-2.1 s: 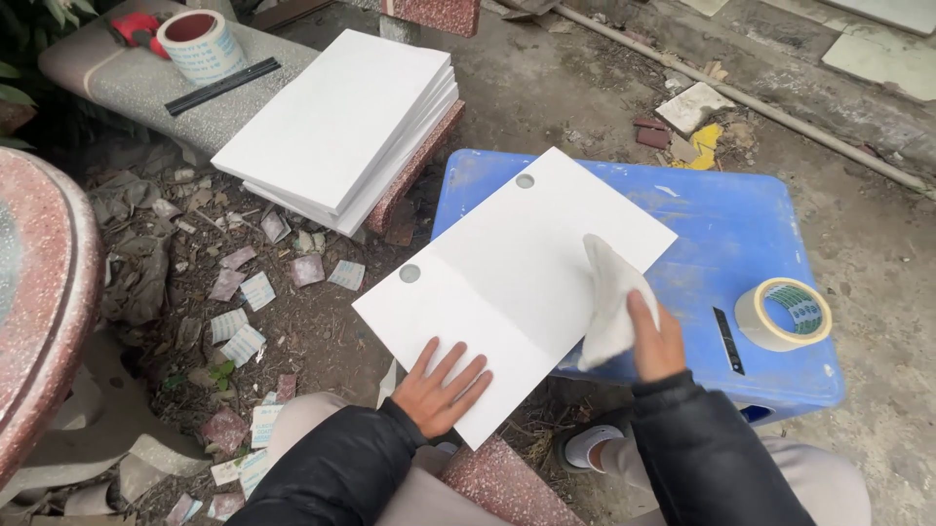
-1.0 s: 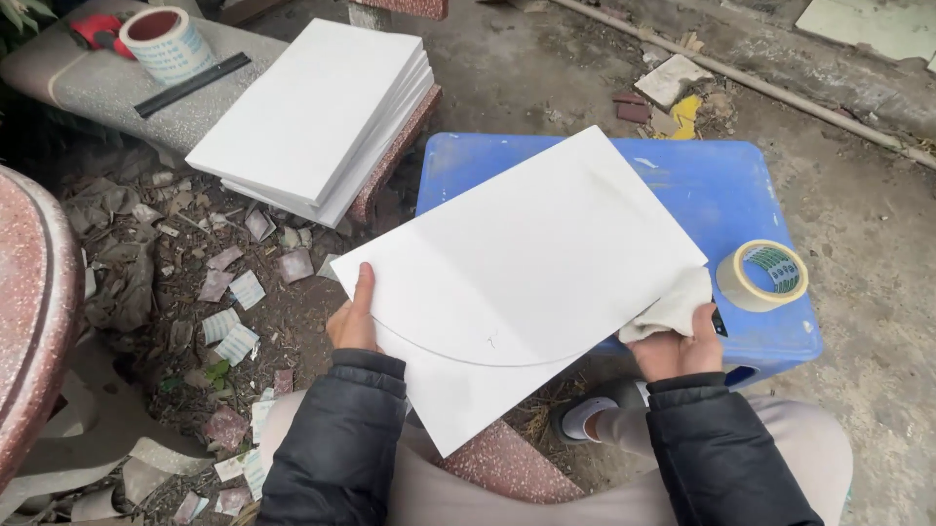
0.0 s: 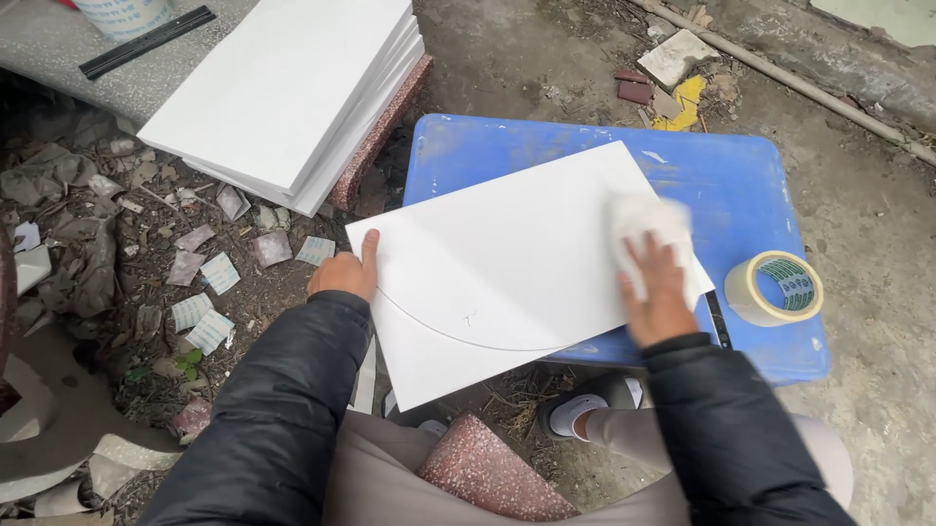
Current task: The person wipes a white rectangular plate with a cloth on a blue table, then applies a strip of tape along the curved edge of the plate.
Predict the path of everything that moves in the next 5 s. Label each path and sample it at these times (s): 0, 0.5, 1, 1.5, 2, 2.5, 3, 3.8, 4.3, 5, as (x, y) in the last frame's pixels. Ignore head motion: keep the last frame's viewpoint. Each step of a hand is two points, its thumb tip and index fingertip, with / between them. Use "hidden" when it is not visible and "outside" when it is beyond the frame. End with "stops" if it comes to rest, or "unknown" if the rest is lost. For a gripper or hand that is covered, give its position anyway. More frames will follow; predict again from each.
white rectangular plate with curved groove: (524, 273) (535, 263) (537, 257) (534, 261) (521, 267) (521, 267) (521, 267) (521, 267) (525, 263) (537, 264)
white wiping cloth: (651, 241) (484, 291) (496, 233) (636, 151) (517, 220) (323, 247) (431, 205) (469, 319) (709, 112) (473, 224)
left hand: (373, 230)/(360, 277) (389, 333)/(383, 331) (393, 329)/(378, 318) (397, 328)/(376, 315) (432, 329)/(341, 236) (51, 413)/(81, 381) (139, 313)/(164, 284) (415, 293)/(420, 275) (402, 326)/(377, 312) (424, 350)/(428, 351)
right hand: (619, 277)/(639, 237) (500, 343)/(485, 309) (525, 271)/(509, 245) (588, 165)/(601, 167) (549, 170)/(518, 177) (345, 198)/(347, 206) (445, 193)/(445, 189) (501, 322)/(478, 287) (652, 233)/(679, 152) (518, 257)/(510, 225)

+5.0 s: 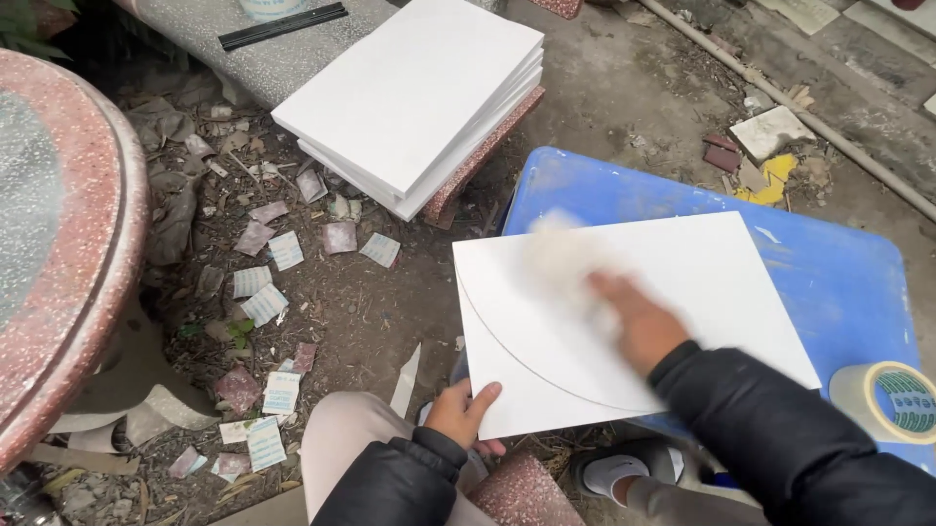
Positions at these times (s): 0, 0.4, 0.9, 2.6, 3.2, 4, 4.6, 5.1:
white rectangular plate with curved groove: (629, 321) (630, 319) (628, 318) (603, 329) (622, 323) (601, 318) (614, 323) (625, 317)
white wiping cloth: (567, 266) (492, 222) (427, 260) (492, 312) (757, 311) (789, 326) (655, 238) (691, 352)
left hand: (498, 383)/(495, 382) (497, 382)/(496, 386) (498, 379)/(495, 392) (481, 389)/(483, 394) (511, 388)/(499, 410) (489, 382)/(484, 406) (507, 389)/(497, 412) (507, 406)/(481, 347)
right hand: (609, 309)/(605, 275) (517, 264)/(505, 241) (485, 305)/(453, 272) (549, 343)/(526, 301) (708, 349)/(734, 318) (729, 378)/(757, 345) (614, 311)/(621, 271) (693, 401)/(679, 367)

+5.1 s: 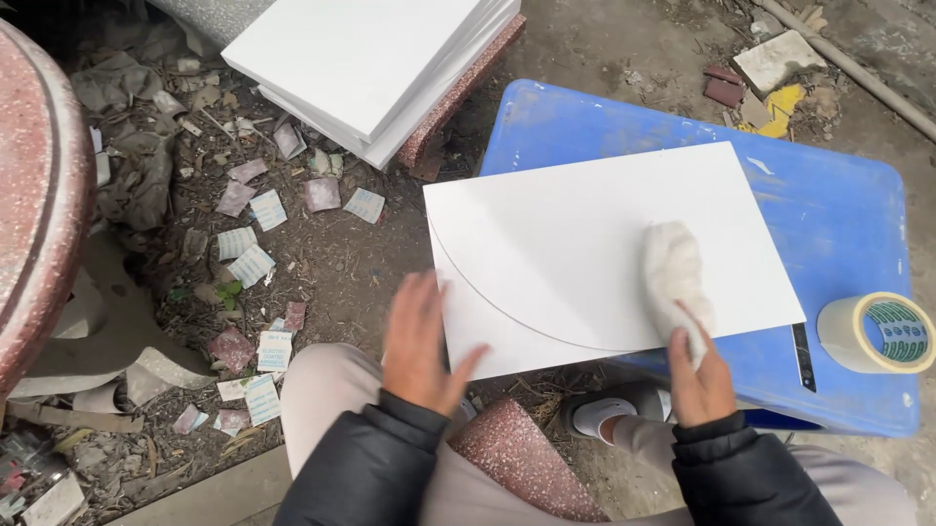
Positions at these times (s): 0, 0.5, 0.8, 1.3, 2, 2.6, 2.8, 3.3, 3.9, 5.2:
white wiping cloth: (676, 285) (399, 213) (440, 226) (413, 214) (409, 228) (500, 305) (574, 381) (459, 283) (616, 353) (414, 227)
left hand: (485, 346)/(456, 287) (398, 238)/(390, 215) (435, 270)/(424, 229) (426, 203)/(406, 192) (415, 219)/(406, 223) (517, 324)/(498, 325) (572, 347)/(552, 343) (462, 289)/(449, 267) (617, 389)/(610, 358) (421, 261)/(422, 230)
right hand: (675, 334)/(664, 302) (609, 283)/(620, 247) (581, 287)/(604, 241) (574, 291)/(601, 242) (566, 300)/(602, 242) (570, 299)/(604, 244) (585, 286)/(607, 239) (666, 260)/(636, 226) (661, 262)/(627, 229) (673, 254)/(627, 230)

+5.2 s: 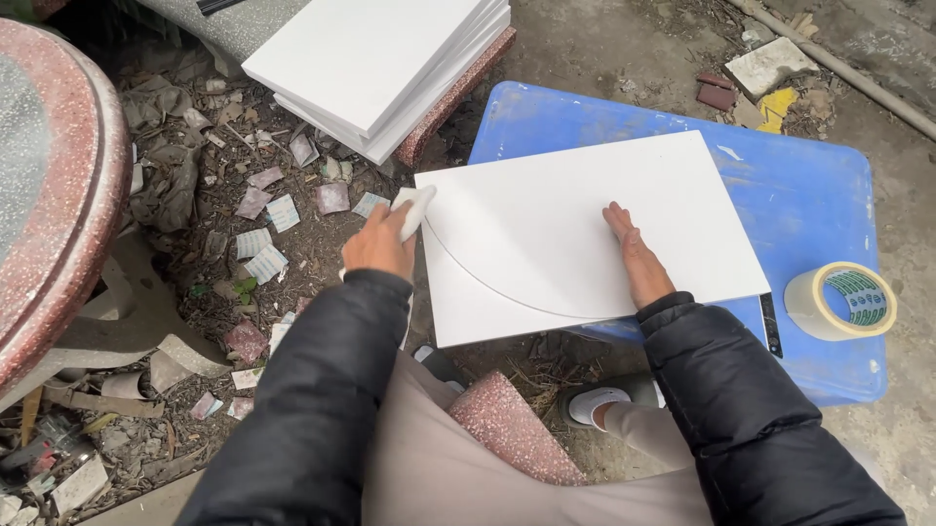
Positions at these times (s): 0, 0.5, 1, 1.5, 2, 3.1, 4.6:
white wiping cloth: (409, 213) (526, 387) (462, 309) (525, 346) (466, 329) (599, 404) (426, 263)
left hand: (415, 244)/(417, 216) (502, 386)/(510, 369) (485, 342)/(466, 303) (519, 340)/(504, 331) (457, 355)/(475, 313) (596, 405)/(614, 382) (413, 261)/(440, 257)
right hand: (639, 227)/(604, 211) (635, 232)/(607, 210) (634, 231)/(603, 213) (631, 317)/(611, 281) (586, 317)/(586, 275) (690, 331)/(654, 287) (521, 288)/(531, 245)

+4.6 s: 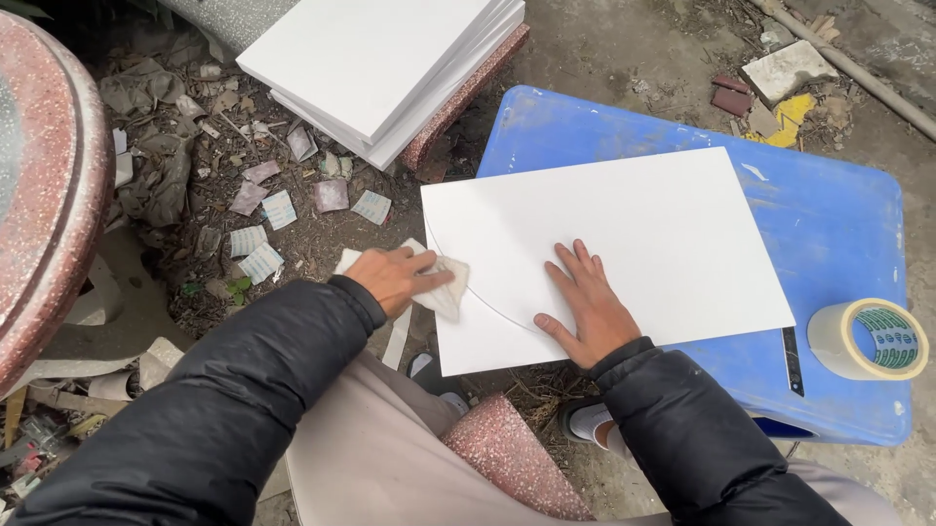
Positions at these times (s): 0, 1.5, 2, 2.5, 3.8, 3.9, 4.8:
white wiping cloth: (431, 281) (379, 213) (434, 291) (389, 227) (431, 240) (448, 292) (616, 433)
left hand: (418, 279)/(446, 275) (378, 217)/(399, 201) (426, 295)/(457, 291) (385, 223)/(415, 216) (407, 263)/(412, 227) (428, 324)/(436, 287) (611, 391)/(607, 381)
right hand: (533, 315)/(544, 266) (540, 313)/(548, 262) (538, 317)/(547, 265) (537, 317)/(546, 265) (589, 300)/(576, 250) (649, 299)/(620, 252) (699, 390)/(645, 345)

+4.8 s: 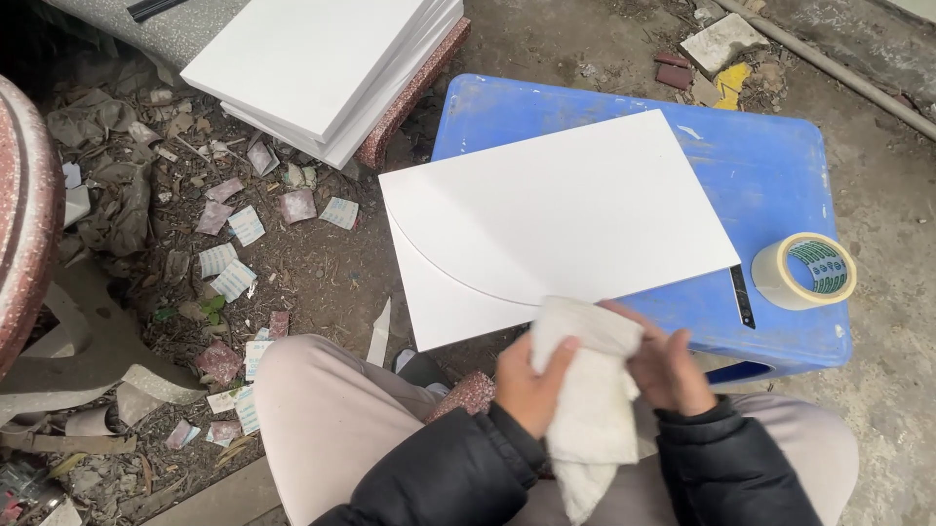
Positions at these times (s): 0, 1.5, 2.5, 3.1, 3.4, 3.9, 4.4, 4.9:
white wiping cloth: (588, 387) (503, 390) (619, 333) (532, 225) (666, 158) (697, 141) (417, 194) (622, 260)
left hand: (577, 347)/(574, 339) (424, 293)/(400, 284) (423, 294)/(398, 285) (438, 300)/(400, 282) (437, 299)/(397, 277) (443, 304)/(404, 281) (446, 305)/(404, 282) (433, 298)/(397, 281)
right hand: (658, 335)/(608, 304) (505, 325)/(517, 323) (649, 292)/(659, 298) (512, 275)/(492, 243) (611, 176)/(613, 159) (636, 163)/(633, 134) (425, 246)/(389, 205) (574, 319)/(560, 252)

